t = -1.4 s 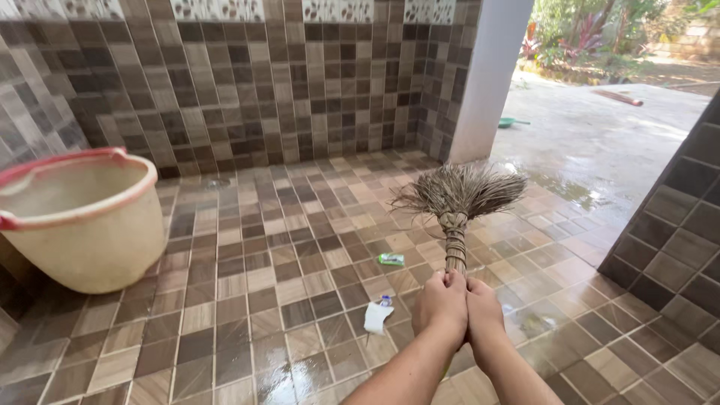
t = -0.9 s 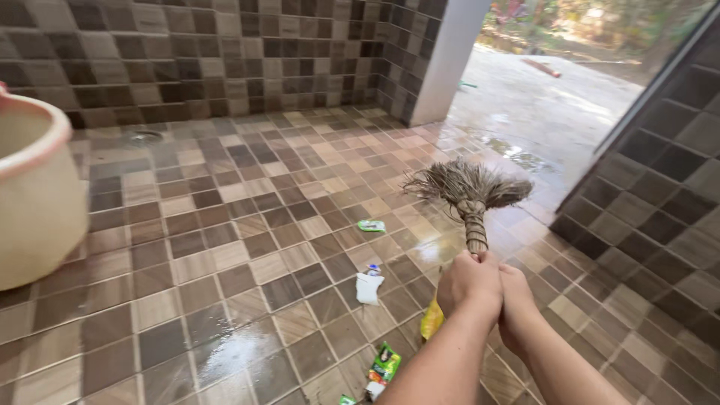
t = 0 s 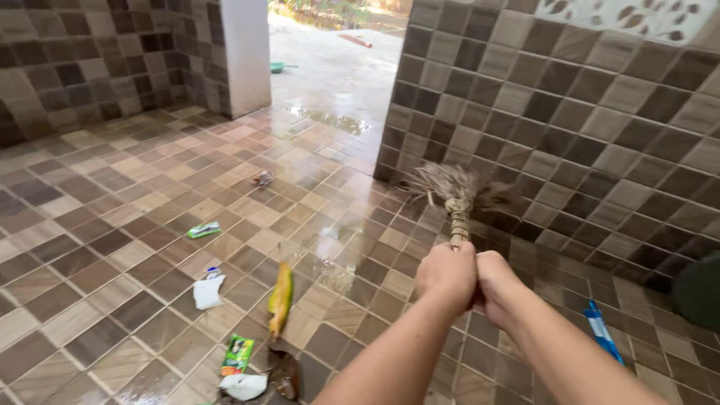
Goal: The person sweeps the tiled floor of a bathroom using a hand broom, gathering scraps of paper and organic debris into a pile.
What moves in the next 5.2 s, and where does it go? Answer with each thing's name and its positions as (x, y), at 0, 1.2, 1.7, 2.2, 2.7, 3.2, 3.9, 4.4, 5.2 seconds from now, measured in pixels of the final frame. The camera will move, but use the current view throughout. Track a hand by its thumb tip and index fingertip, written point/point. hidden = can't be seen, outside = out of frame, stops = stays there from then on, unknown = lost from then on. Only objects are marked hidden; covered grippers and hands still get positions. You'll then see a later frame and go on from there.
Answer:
straw hand broom: (458, 206) (568, 222) (480, 223) (531, 241) outside (648, 399) (604, 395) (480, 313) (490, 315)
long blue wrapper: (602, 334) (602, 334) (602, 334) (602, 334) (602, 334) (602, 334) (602, 334) (474, 266) (465, 261)
left hand: (462, 240)/(452, 255) (536, 241)/(526, 258) (466, 245)/(454, 266) (509, 274)/(507, 285) outside outside outside (497, 372)/(485, 380) (506, 364)/(492, 374)
right hand: (460, 249)/(449, 260) (529, 243)/(515, 261) (463, 253)/(448, 262) (517, 280)/(501, 295) outside outside (547, 401)/outside (482, 369)/(469, 373) (488, 360)/(474, 365)

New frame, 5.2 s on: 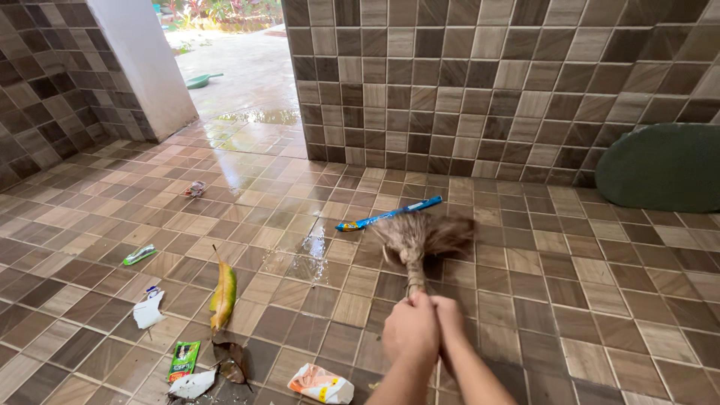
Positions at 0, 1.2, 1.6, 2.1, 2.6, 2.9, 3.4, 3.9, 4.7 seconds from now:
straw hand broom: (413, 252) (513, 307) (388, 242) (433, 267) (516, 318) (400, 262) (496, 305) (456, 239) (490, 258)
left hand: (420, 291)/(417, 304) (463, 332)/(450, 345) (391, 287)/(393, 309) (401, 304)/(396, 326) (453, 320)/(441, 339) (390, 305)/(390, 329) (436, 321)/(426, 342) (431, 298)/(430, 315) (445, 307)/(442, 324)
right hand: (425, 295)/(416, 303) (473, 322)/(455, 320) (413, 282)/(396, 287) (416, 305)/(406, 311) (464, 317)/(451, 326) (410, 297)/(391, 308) (454, 319)/(444, 324) (453, 293)/(437, 296) (461, 307)/(444, 316)

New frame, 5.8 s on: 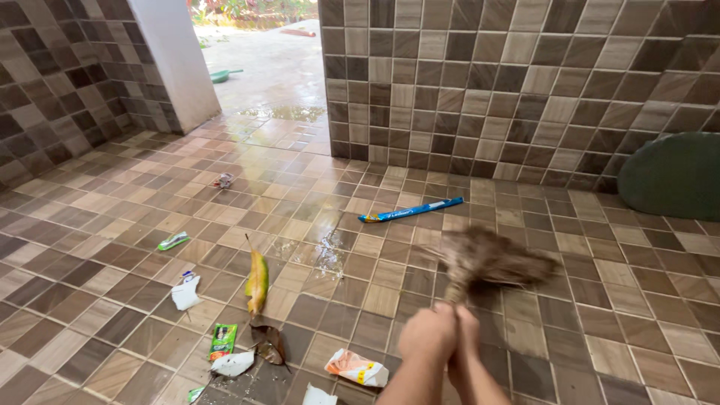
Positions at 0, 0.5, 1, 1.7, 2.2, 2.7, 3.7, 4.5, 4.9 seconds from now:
straw hand broom: (466, 270) (422, 179) (442, 183) (558, 196) (577, 257) (471, 208) (455, 208) (355, 163) (353, 175)
long blue wrapper: (411, 210) (411, 210) (411, 210) (411, 210) (411, 210) (406, 215) (333, 211) stops
left hand: (440, 301)/(433, 324) (424, 206)/(423, 225) (444, 201)/(444, 214) (541, 219)/(545, 244) (539, 267)/(529, 298) (481, 241)/(473, 256) (432, 236)/(427, 257) (351, 201)/(369, 213) (357, 208)/(362, 229)
right hand: (443, 303)/(438, 307) (416, 216)/(409, 219) (450, 206)/(450, 214) (533, 220)/(538, 223) (537, 272)/(541, 276) (468, 247)/(471, 238) (428, 241)/(438, 240) (348, 204)/(348, 206) (352, 218)/(352, 224)

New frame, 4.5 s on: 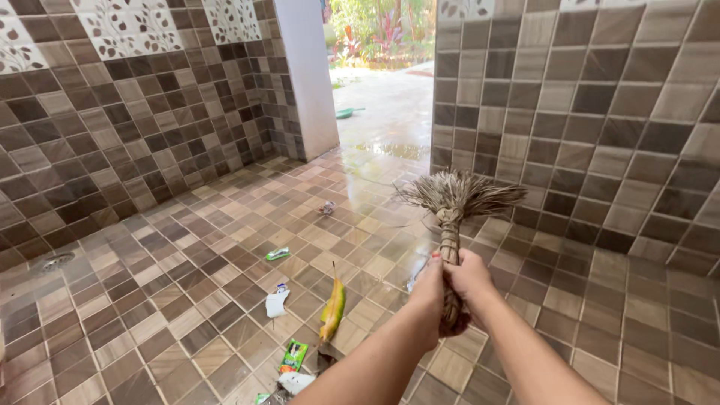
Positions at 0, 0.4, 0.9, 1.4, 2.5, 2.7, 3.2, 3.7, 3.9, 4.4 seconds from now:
straw hand broom: (449, 217) (444, 230) (519, 344) (447, 268) (448, 296) (429, 266) (452, 208) (524, 223) (582, 238) outside
long blue wrapper: (419, 273) (419, 273) (419, 273) (396, 252) (420, 246) stops
left hand: (438, 255)/(457, 271) (442, 265)/(445, 287) (487, 352)/(479, 365) (453, 311)/(447, 332) (437, 320)/(434, 346) (437, 295)/(433, 318) (450, 241)/(462, 275) (519, 235)/(519, 273) (572, 244)/(570, 281) (706, 330)/(681, 360)
right hand: (435, 257)/(436, 258) (437, 273)/(437, 278) (505, 355)/(496, 361) (450, 317)/(450, 314) (444, 328)/(440, 337) (445, 296)/(432, 302) (465, 243)/(457, 249) (510, 243)/(513, 254) (563, 255)/(565, 269) (687, 331)/(682, 339)

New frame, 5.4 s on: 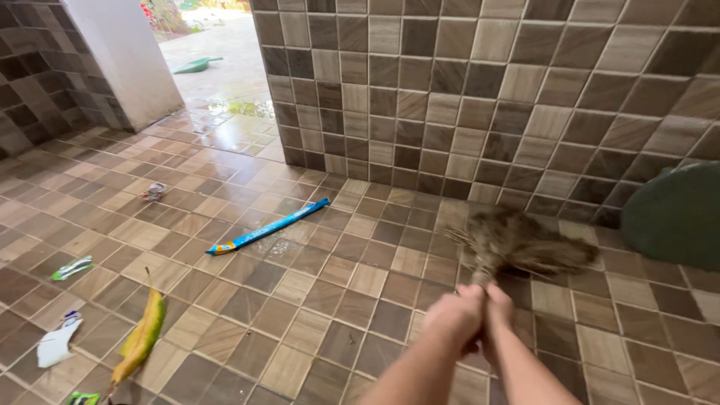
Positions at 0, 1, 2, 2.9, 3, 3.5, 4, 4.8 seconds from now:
straw hand broom: (493, 254) (418, 236) (482, 231) (470, 253) (440, 243) (401, 220) (344, 238) (243, 219)
left hand: (470, 281)/(473, 325) (413, 268)/(417, 305) (441, 265)/(436, 291) (429, 269)/(421, 307) (408, 264)/(406, 309) (379, 261)/(387, 289) (333, 263)/(346, 313) (227, 231)/(248, 277)
right hand: (474, 282)/(470, 286) (414, 267)/(407, 271) (437, 267)/(444, 269) (425, 267)/(430, 273) (411, 266)/(411, 272) (385, 260)/(388, 262) (335, 271)/(341, 276) (256, 238)/(244, 265)

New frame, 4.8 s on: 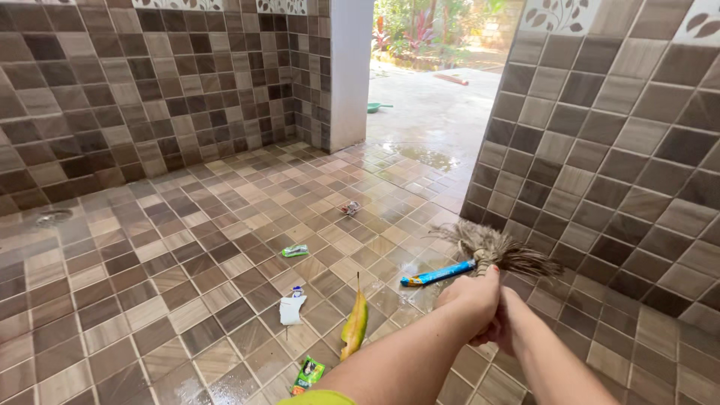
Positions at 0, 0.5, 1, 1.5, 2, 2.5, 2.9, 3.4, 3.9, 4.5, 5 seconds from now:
straw hand broom: (487, 256) (521, 285) (547, 351) (459, 280) (450, 283) (493, 321) (489, 273) (437, 282) (482, 311) (481, 309) (536, 352)
long blue wrapper: (439, 273) (439, 273) (439, 273) (411, 256) (412, 253) (412, 253) (412, 253) (400, 252) (408, 252) stops
left hand: (491, 265)/(486, 309) (509, 307)/(498, 322) (514, 358)/(502, 375) (463, 330)/(455, 345) (455, 317)/(447, 336) (460, 345)/(449, 361) (480, 338)/(464, 346) (460, 327)/(444, 339) (470, 348)/(451, 361) (463, 338)/(446, 355) (490, 363)/(469, 369)
right hand: (481, 275)/(464, 295) (516, 306)/(502, 312) (545, 366)/(526, 372) (479, 320)/(460, 333) (465, 313)/(449, 327) (483, 346)/(453, 346) (500, 334)/(474, 341) (470, 318)/(449, 322) (484, 347)/(461, 354) (479, 340)/(456, 343) (497, 350)/(484, 350)

